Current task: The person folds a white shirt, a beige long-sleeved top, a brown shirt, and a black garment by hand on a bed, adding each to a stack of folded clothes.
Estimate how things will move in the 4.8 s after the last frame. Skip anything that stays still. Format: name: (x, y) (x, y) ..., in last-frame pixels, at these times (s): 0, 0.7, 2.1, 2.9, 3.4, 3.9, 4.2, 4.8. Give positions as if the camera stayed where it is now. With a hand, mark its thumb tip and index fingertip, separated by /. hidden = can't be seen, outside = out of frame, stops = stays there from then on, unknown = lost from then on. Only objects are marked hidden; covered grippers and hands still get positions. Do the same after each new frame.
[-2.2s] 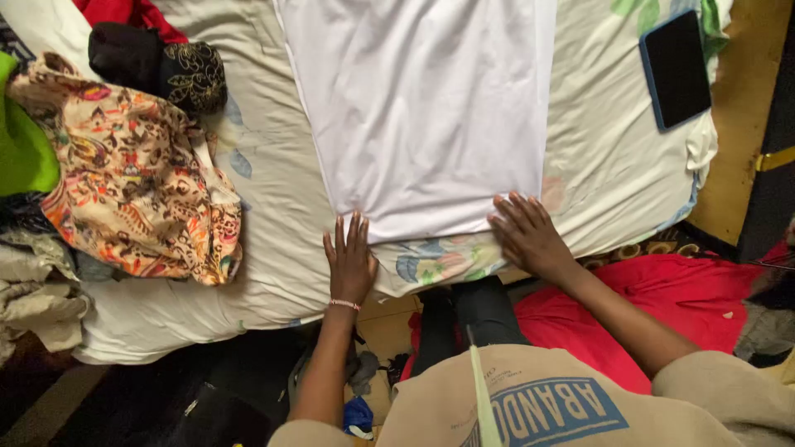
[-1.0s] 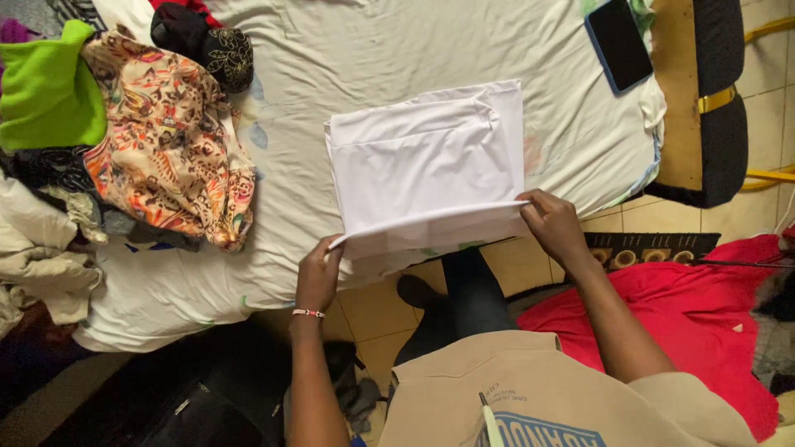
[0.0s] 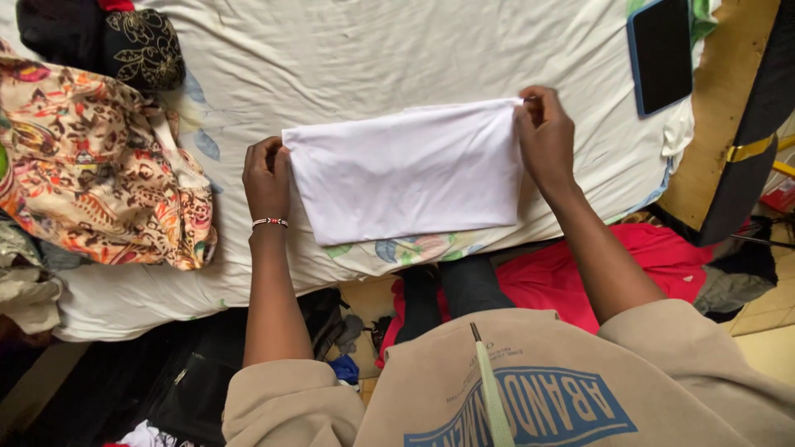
white shirt: (404, 174) (421, 185) (412, 256) (418, 230) (453, 239) (449, 235) (496, 251) outside
left hand: (288, 147)/(284, 141) (339, 254)/(360, 219) (323, 257)/(320, 258) (344, 250)/(339, 244) (409, 276)/(413, 259) (409, 247)/(397, 230) (468, 261)/(465, 252) outside
right hand: (517, 110)/(521, 98) (501, 232)/(491, 214) (501, 232)/(500, 231) (389, 251)/(392, 232) (456, 250)/(457, 243) (470, 241)/(498, 225) (527, 263)/(520, 245) outside

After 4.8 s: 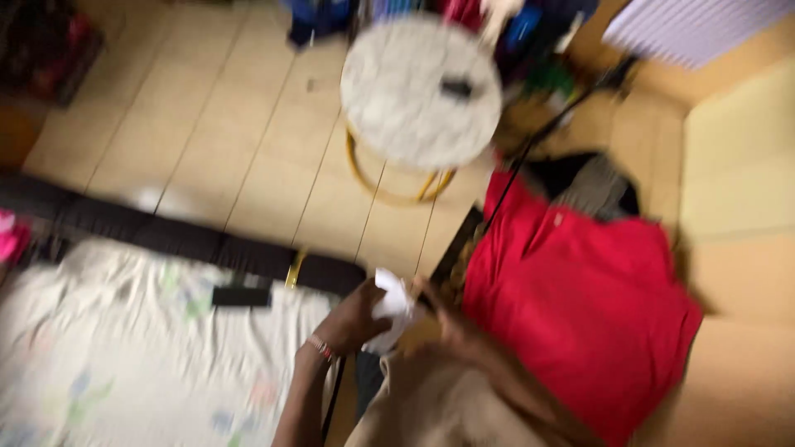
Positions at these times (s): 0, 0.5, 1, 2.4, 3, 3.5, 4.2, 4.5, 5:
white shirt: (393, 304) (416, 198) (241, 216) outside outside outside outside outside outside
left hand: (391, 323)/(387, 282) (392, 192)/(390, 157) (226, 221)/(242, 219) outside outside outside outside outside outside
right hand: (414, 326)/(421, 265) (418, 197)/(411, 188) (237, 208)/(239, 212) outside outside outside outside outside outside

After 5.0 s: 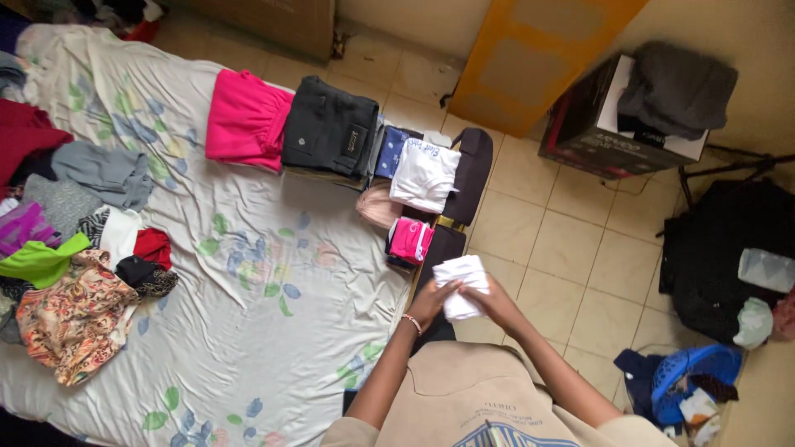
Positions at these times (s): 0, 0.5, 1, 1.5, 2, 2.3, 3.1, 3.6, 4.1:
white shirt: (461, 286) (422, 251) (423, 231) (421, 233) (411, 239) stops
left hand: (459, 282)/(465, 278) (423, 248)/(412, 234) (424, 232)/(411, 223) (423, 232)/(405, 222) (396, 281)/(398, 271) (423, 295)/(422, 299) outside outside outside
right hand: (465, 286)/(463, 279) (427, 252)/(431, 251) (431, 242)/(437, 222) (426, 255)/(428, 230) (430, 253)/(435, 235) (438, 260)/(442, 245) outside outside outside

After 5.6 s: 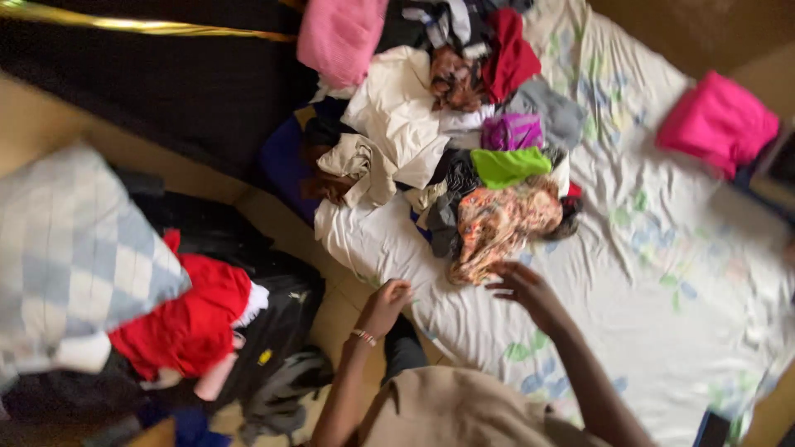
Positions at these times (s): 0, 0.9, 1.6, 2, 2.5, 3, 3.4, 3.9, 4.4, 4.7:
beige long-sleeved top: (356, 168) (376, 186) (563, 371) (641, 438) outside outside outside outside outside outside
left hand: (409, 293)/(407, 287) (381, 184)/(380, 186) outside outside outside outside outside outside outside outside
right hand: (506, 270)/(495, 265) (455, 271)/(457, 264) outside outside outside outside outside outside outside outside

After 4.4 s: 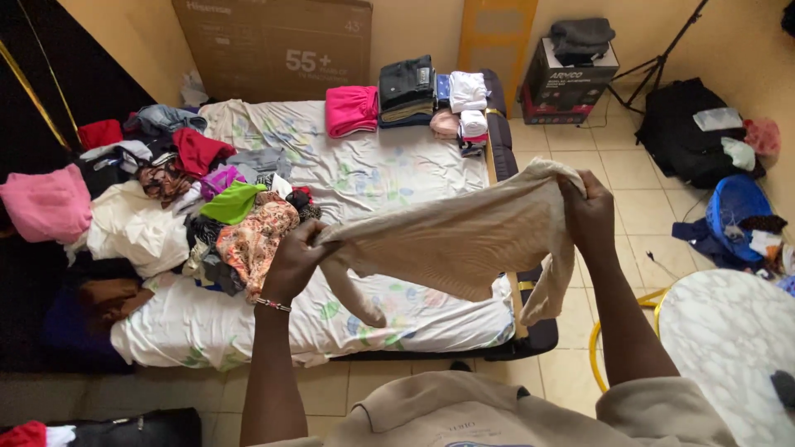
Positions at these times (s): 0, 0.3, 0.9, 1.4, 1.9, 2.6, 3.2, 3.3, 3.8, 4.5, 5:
beige long-sleeved top: (453, 242) (390, 254) (381, 273) (390, 213) (383, 161) (367, 273) (330, 262) (331, 262) (316, 260) (374, 266) (395, 254)
left hand: (342, 244)/(334, 244) (271, 237)/(269, 235) (268, 240)/(277, 233) (289, 167)/(295, 163) (293, 202)/(292, 206) (386, 217)/(391, 190) (261, 170)/(269, 170) (246, 168)/(258, 167) (248, 170)/(257, 170) (302, 246)/(300, 226) (314, 235)/(308, 236)
right hand: (562, 181)/(558, 179) (511, 194)/(511, 189) (494, 216)/(493, 208) (500, 155)/(499, 149) (498, 146)/(496, 140) (401, 210)/(398, 184) (403, 241)/(394, 250) (404, 230)/(389, 251) (385, 267)/(379, 261) (447, 229)/(454, 223) (487, 225)/(483, 230)

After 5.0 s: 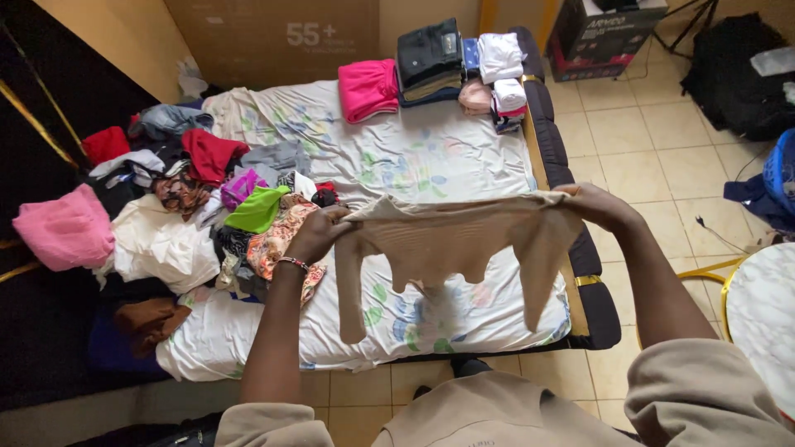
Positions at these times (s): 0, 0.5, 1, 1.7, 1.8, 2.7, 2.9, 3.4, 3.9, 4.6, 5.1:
beige long-sleeved top: (447, 238) (446, 118) (437, 151) (447, 259) (445, 262) (463, 240) (464, 235) (452, 239) (445, 259) (465, 242) (448, 238)
left hand: (360, 225)/(352, 226) (321, 106)/(326, 113) (343, 206)/(340, 196) (369, 355)/(373, 351) (386, 364)/(389, 360) (545, 330)/(531, 315) (540, 331)/(536, 317) (506, 328)/(508, 325) (498, 352)/(499, 353) (480, 185)/(476, 193) (492, 296)/(495, 295)
right hand: (549, 198)/(542, 204) (568, 42)/(568, 56) (537, 162)/(535, 150) (534, 339)/(531, 319) (545, 339)/(545, 325) (613, 258)/(606, 261) (638, 233)/(626, 227) (479, 191)/(489, 166) (491, 279)/(491, 275) (490, 267)/(494, 254) (530, 264)/(502, 275)

